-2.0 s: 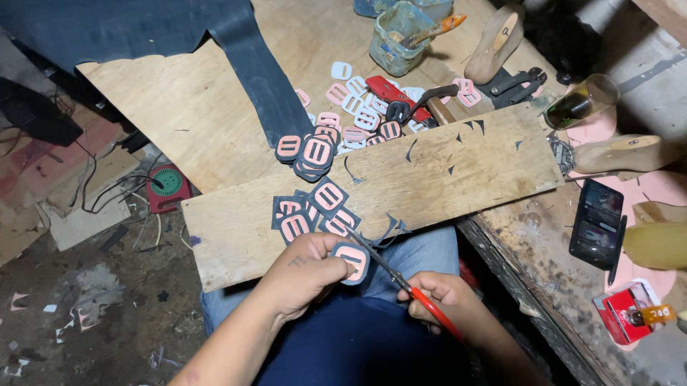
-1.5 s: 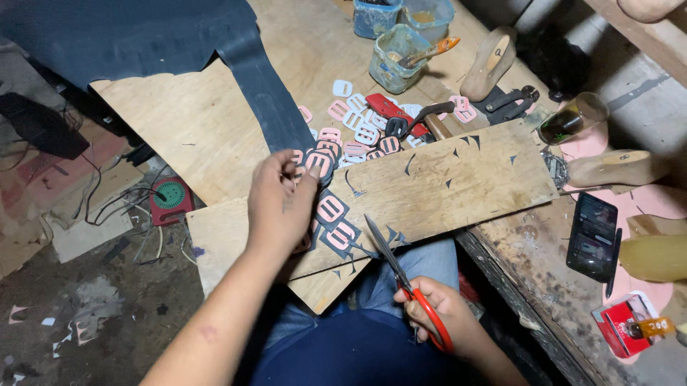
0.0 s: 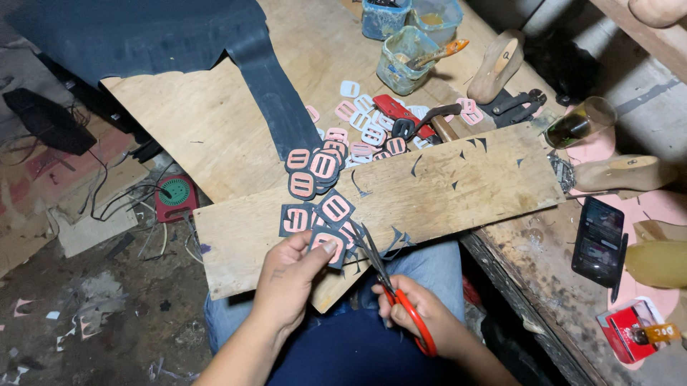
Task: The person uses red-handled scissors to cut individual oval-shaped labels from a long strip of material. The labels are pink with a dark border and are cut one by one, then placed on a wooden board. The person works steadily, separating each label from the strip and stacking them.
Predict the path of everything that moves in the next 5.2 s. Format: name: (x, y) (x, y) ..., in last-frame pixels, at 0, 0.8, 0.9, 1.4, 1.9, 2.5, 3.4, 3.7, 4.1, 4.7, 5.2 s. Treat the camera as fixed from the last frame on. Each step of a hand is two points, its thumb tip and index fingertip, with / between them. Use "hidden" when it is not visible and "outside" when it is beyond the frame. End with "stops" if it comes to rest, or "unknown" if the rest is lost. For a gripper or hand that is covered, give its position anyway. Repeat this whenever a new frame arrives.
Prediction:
red-handled scissors: (391, 288) (395, 293) (398, 296) (391, 291) (395, 292) (398, 295) (403, 301) (406, 298) (396, 298) (417, 294) (416, 287)
pink label with dark border: (327, 248) (347, 259) (347, 260) (348, 250) (351, 262) (355, 270) (350, 270) (350, 266) (357, 273) (353, 264) (325, 170)
left hand: (332, 246)/(338, 240) (355, 258)/(365, 257) (355, 260)/(365, 258) (356, 250)/(360, 244) (359, 263)/(365, 262) (361, 272)/(363, 257) (355, 274)/(365, 266) (356, 272)/(361, 263) (361, 278)/(367, 265) (356, 268)/(361, 252) (298, 206)/(280, 184)
right hand: (391, 307)/(376, 293) (395, 312)/(384, 304) (397, 316)/(390, 308) (391, 311)/(374, 297) (395, 312)/(382, 302) (394, 315)/(383, 299) (405, 322)/(397, 313) (401, 317)/(390, 304) (393, 320)/(382, 304) (416, 313)/(413, 309) (414, 305)/(408, 303)

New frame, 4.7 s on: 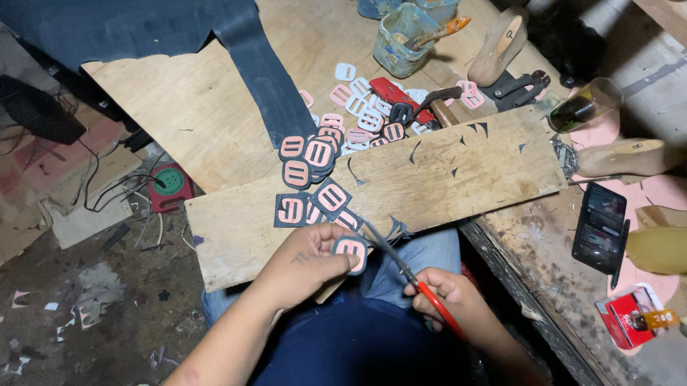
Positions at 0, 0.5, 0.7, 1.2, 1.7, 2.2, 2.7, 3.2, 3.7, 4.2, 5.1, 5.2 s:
red-handled scissors: (415, 282) (414, 275) (412, 275) (391, 280) (389, 282) (397, 288) (389, 281) (400, 288) (410, 274) (413, 277) (394, 283) (397, 287)
pink label with dark border: (350, 254) (321, 158) stops
pink label with dark border: (290, 210) (290, 210) (293, 212) (335, 244) (344, 253) (338, 254) (350, 261) (341, 257) (366, 274) (344, 256) (349, 248) (348, 249)
left hand: (354, 257)/(359, 241) (294, 195)/(274, 173) (303, 225)/(277, 194) (341, 242)/(346, 237) (352, 249)/(357, 252) (346, 256)/(354, 252) (356, 259)/(361, 251) (348, 258)/(356, 255) (376, 284)/(376, 277) (352, 257)/(349, 246) (356, 250)/(362, 251) (355, 251)/(363, 251)
right hand: (414, 300)/(411, 297) (412, 293)/(406, 290) (409, 291)/(404, 288) (386, 297)/(376, 283) (384, 298)/(372, 286) (398, 312)/(395, 303) (383, 300)/(375, 286) (400, 309)/(395, 302) (390, 290)/(399, 263) (392, 302)/(396, 276) (389, 298)/(381, 291) (390, 302)/(383, 293)

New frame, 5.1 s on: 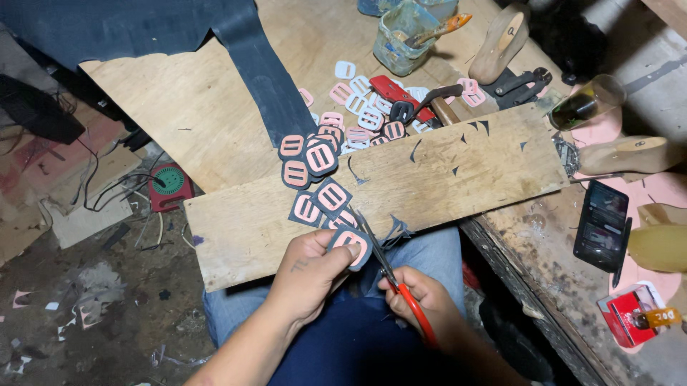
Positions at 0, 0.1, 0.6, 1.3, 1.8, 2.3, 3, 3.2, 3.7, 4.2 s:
red-handled scissors: (395, 282) (398, 286) (397, 286) (395, 286) (406, 283) (405, 277) (434, 256) (412, 238) (406, 267) (397, 263)
pink label with dark border: (350, 248) (349, 248) (353, 256) (357, 256) (350, 249) (308, 157) stops
pink label with dark border: (343, 220) (343, 220) (343, 220) (343, 220) (343, 220) (343, 220) (343, 220) (343, 220) (343, 220) (362, 260)
pink label with dark border: (332, 197) (332, 197) (332, 197) (332, 197) (332, 197) (332, 197) (332, 197) (332, 197) (335, 199) (352, 229)
left hand: (356, 249)/(363, 250) (356, 250)/(363, 250) (360, 262)/(367, 252) (362, 263)/(371, 255) (355, 255)/(360, 245) (340, 196)/(338, 195) (357, 276)/(344, 266) (352, 263)/(352, 232) (338, 233)/(332, 207) (353, 242)/(348, 213)
right hand: (390, 297)/(382, 289) (391, 301)/(384, 292) (390, 304)/(383, 288) (386, 300)/(377, 285) (401, 300)/(399, 295) (408, 295)/(388, 287) (409, 264)/(420, 235) (402, 262)/(415, 235) (395, 285)/(395, 260) (383, 288)/(382, 262)

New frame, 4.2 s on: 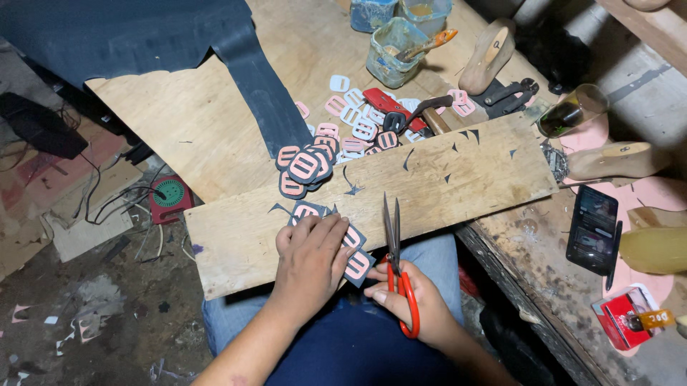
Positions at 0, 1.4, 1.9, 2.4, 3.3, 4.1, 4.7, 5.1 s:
red-handled scissors: (395, 270) (383, 287) (389, 290) (400, 293) (390, 291) (400, 291) (397, 291) (405, 295)
pink label with dark border: (357, 266) (344, 253) (346, 260) (339, 256) (347, 264) (354, 262) (350, 262) (344, 263)
left hand: (350, 250)/(345, 221) (350, 251)/(348, 235) (353, 256)/(345, 233) (349, 261)/(339, 232) (360, 272)/(360, 256) (358, 264)/(362, 257) (356, 262)/(363, 262) (349, 266)/(350, 273)
right hand: (381, 296)/(379, 269) (379, 308)/(368, 287) (384, 305)/(371, 291) (403, 315)/(393, 302) (387, 307)/(376, 293) (398, 307)/(385, 295) (395, 307)/(381, 298) (405, 315)/(399, 309)

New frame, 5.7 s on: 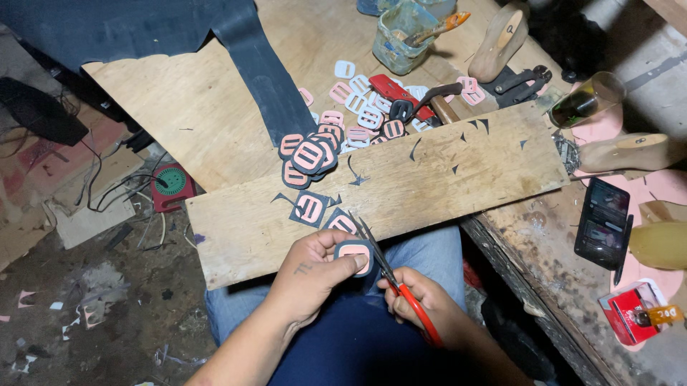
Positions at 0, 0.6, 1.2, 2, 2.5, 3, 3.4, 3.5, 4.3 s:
red-handled scissors: (396, 284) (404, 288) (405, 273) (401, 282) (410, 278) (409, 269) (433, 257) (431, 255) (395, 264)
pink label with dark border: (353, 258) (349, 258) (320, 155) stops
pink label with dark border: (342, 224) (342, 224) (342, 224) (343, 228) (345, 236) (365, 294) (383, 300) (381, 297) (363, 240)
left hand: (361, 261)/(364, 248) (356, 261)/(365, 259) (322, 168)/(311, 157) (348, 245)/(332, 212) (350, 261)/(347, 233) (350, 296)/(365, 278) (367, 307)/(378, 268) (374, 300)/(378, 267) (365, 238)/(374, 236)
right hand: (392, 301)/(380, 287) (404, 305)/(397, 298) (404, 284)/(393, 282) (412, 298)/(387, 295) (413, 290)/(393, 286) (405, 290)/(389, 278) (405, 287)/(408, 261) (401, 288)/(406, 261) (391, 285)/(378, 265)

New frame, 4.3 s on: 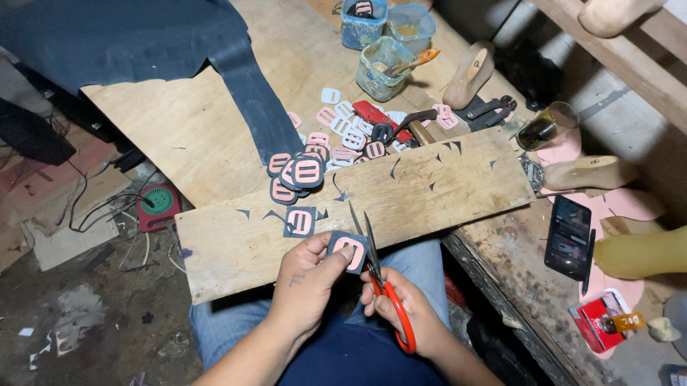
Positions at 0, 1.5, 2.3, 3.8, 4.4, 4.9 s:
red-handled scissors: (379, 279) (381, 294) (389, 299) (393, 303) (380, 299) (394, 298)
pink label with dark border: (347, 252) (344, 262) (335, 257) (334, 263) (341, 269) (335, 258)
left hand: (349, 252)/(358, 250) (352, 264)/(352, 246) (342, 262)/(335, 239) (341, 268)/(340, 260) (347, 274)/(355, 265) (342, 263)/(344, 251)
right hand: (376, 300)/(363, 281) (374, 308)/(363, 293) (386, 319)/(381, 311) (391, 324)/(388, 317) (375, 314)/(364, 301) (390, 311)/(385, 309)

